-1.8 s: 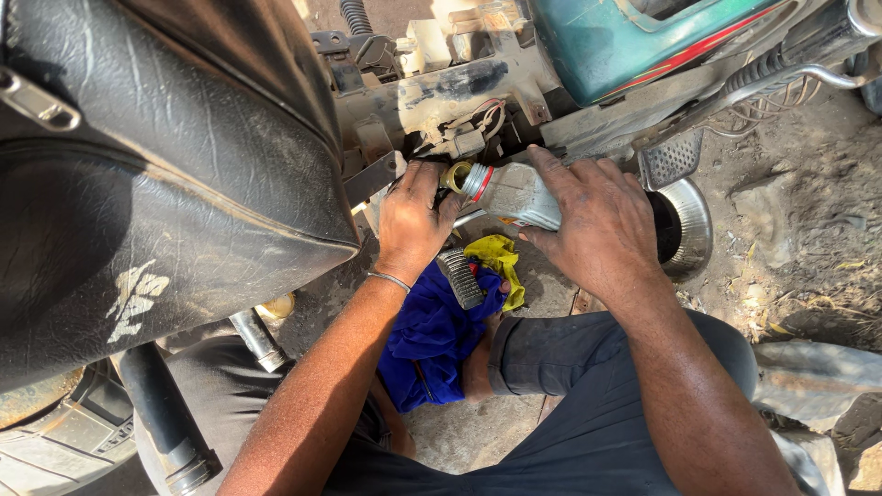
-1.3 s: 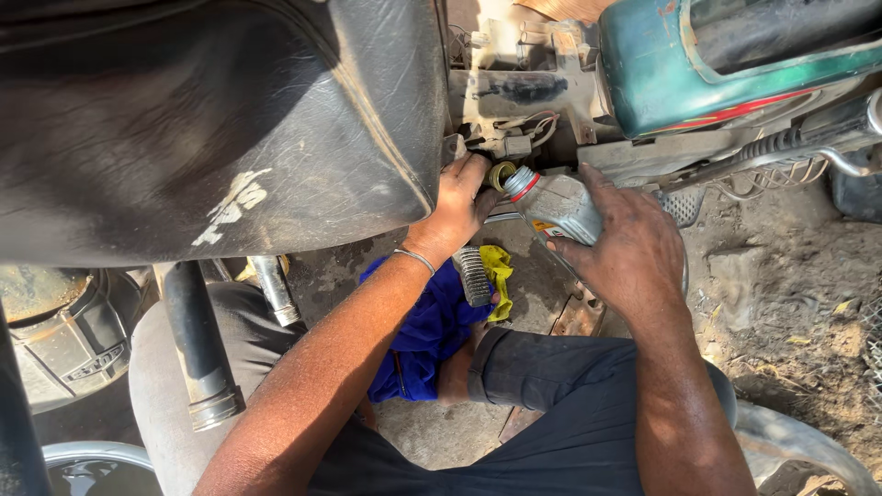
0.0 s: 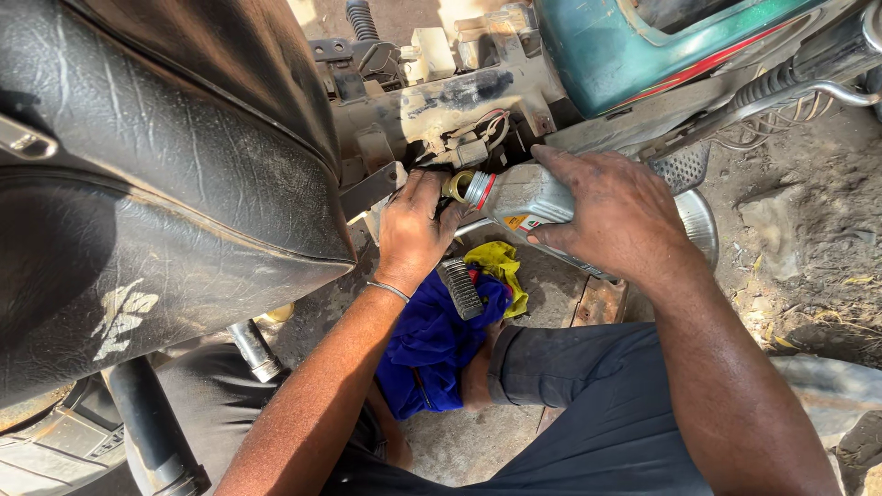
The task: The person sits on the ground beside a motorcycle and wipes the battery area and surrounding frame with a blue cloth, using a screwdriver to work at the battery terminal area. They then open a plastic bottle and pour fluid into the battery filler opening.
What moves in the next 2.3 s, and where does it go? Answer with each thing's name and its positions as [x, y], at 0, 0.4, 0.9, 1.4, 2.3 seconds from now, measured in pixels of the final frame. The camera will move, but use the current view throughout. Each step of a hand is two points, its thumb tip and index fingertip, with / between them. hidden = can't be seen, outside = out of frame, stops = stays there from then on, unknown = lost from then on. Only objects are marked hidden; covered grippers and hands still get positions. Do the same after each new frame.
grey plastic oil bottle with red neck ring: [549, 205] [548, 205] [548, 197] [543, 193] [549, 180]
right hand: [536, 245]/[546, 148] [532, 247]/[544, 147] [530, 246]/[548, 142] [532, 242]/[538, 140] [539, 177]/[504, 124]

